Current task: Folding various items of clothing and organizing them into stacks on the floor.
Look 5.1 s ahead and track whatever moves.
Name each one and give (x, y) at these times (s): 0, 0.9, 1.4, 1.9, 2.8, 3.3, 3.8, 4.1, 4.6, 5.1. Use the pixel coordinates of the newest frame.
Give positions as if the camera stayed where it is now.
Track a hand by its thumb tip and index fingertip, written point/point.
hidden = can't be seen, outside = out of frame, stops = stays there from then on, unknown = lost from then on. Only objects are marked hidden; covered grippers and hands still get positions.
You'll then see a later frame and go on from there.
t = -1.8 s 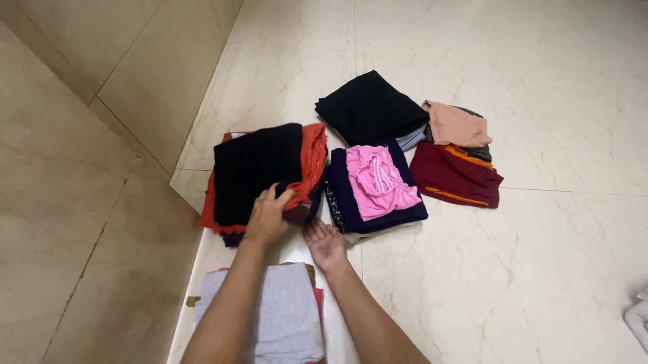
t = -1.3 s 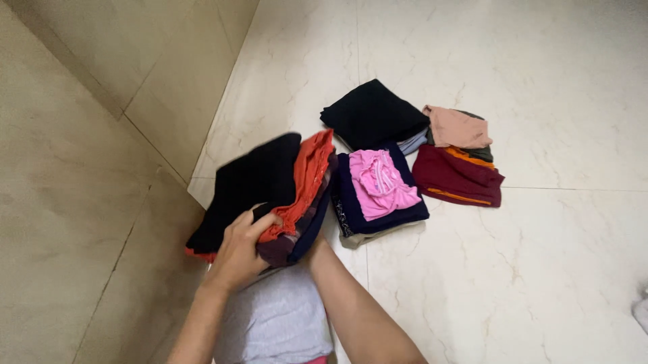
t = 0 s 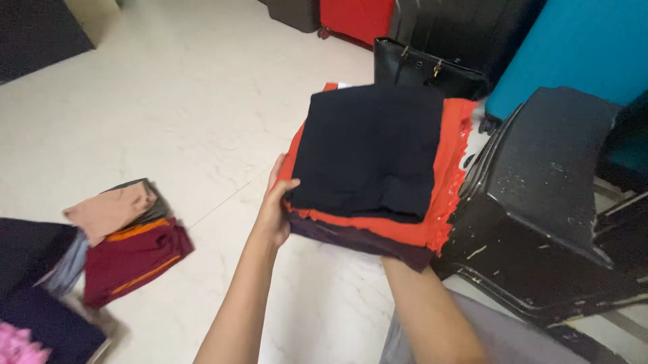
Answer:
black and orange-red clothes stack: (373, 167) (391, 199) (388, 181) stops
maroon and orange folded clothes: (134, 259) (134, 259) (134, 259) (134, 259) (161, 237) (160, 291) (49, 351) outside outside outside
left hand: (295, 180)/(286, 153) (339, 193)/(333, 175) (303, 256)/(296, 238) outside/(96, 356) outside (115, 349)/(147, 341) (103, 343)/(102, 325) outside outside outside
right hand: (443, 217)/(436, 195) (424, 178)/(443, 161) (368, 180)/(387, 157) (354, 166)/(367, 154) (170, 263)/(158, 240) (171, 299)/(180, 278) (119, 342)/(121, 296) outside outside outside

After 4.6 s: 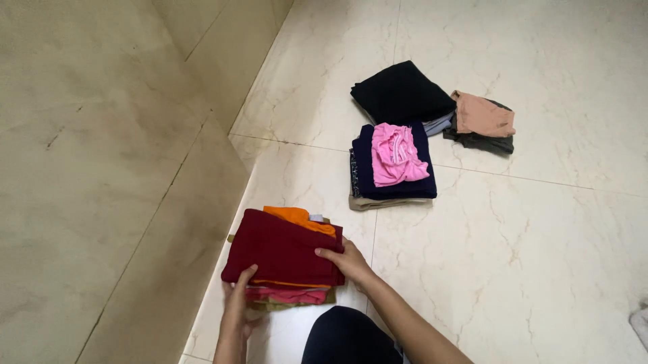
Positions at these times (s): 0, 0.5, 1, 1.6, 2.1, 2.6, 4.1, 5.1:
maroon and orange folded clothes: (286, 248) (307, 189) (326, 153) (316, 146) stops
grey, pink and olive clothes stack: (286, 294) (317, 203) (332, 165) (308, 160) hidden hidden hidden hidden
pink and navy clothes stack: (393, 164) (393, 164) (393, 164) (393, 158) (356, 159) stops
black and light blue clothes stack: (402, 96) (402, 96) (402, 96) (402, 96) (402, 96) (406, 89) (448, 156) (435, 169)
peach and olive folded clothes: (482, 120) (482, 120) (482, 120) (482, 120) (482, 120) (482, 120) (482, 120) (527, 146)
left hand: (254, 265)/(233, 270) (312, 199)/(262, 188) (324, 155)/(299, 131) (380, 156)/(358, 148) (383, 149)/(361, 144) (381, 148)/(361, 143) (465, 170)/(463, 146) (488, 181)/(472, 156)
right hand: (318, 251)/(322, 238) (328, 216)/(332, 211) (377, 203)/(373, 202) (409, 153)/(420, 144) (381, 145)/(391, 154) (413, 127)/(405, 104) (419, 198)/(420, 179) (512, 155)/(504, 138)

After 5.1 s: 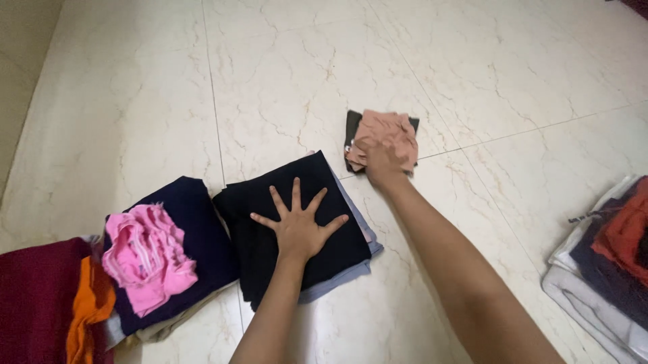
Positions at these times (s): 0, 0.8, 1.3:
peach and olive folded clothes: (383, 142) (338, 181) (316, 219)
left hand: (347, 220)/(323, 190) (291, 223)/(329, 197) (303, 257)/(282, 236)
right hand: (371, 161)/(356, 143) (359, 237)/(338, 191) (326, 283)/(306, 248)

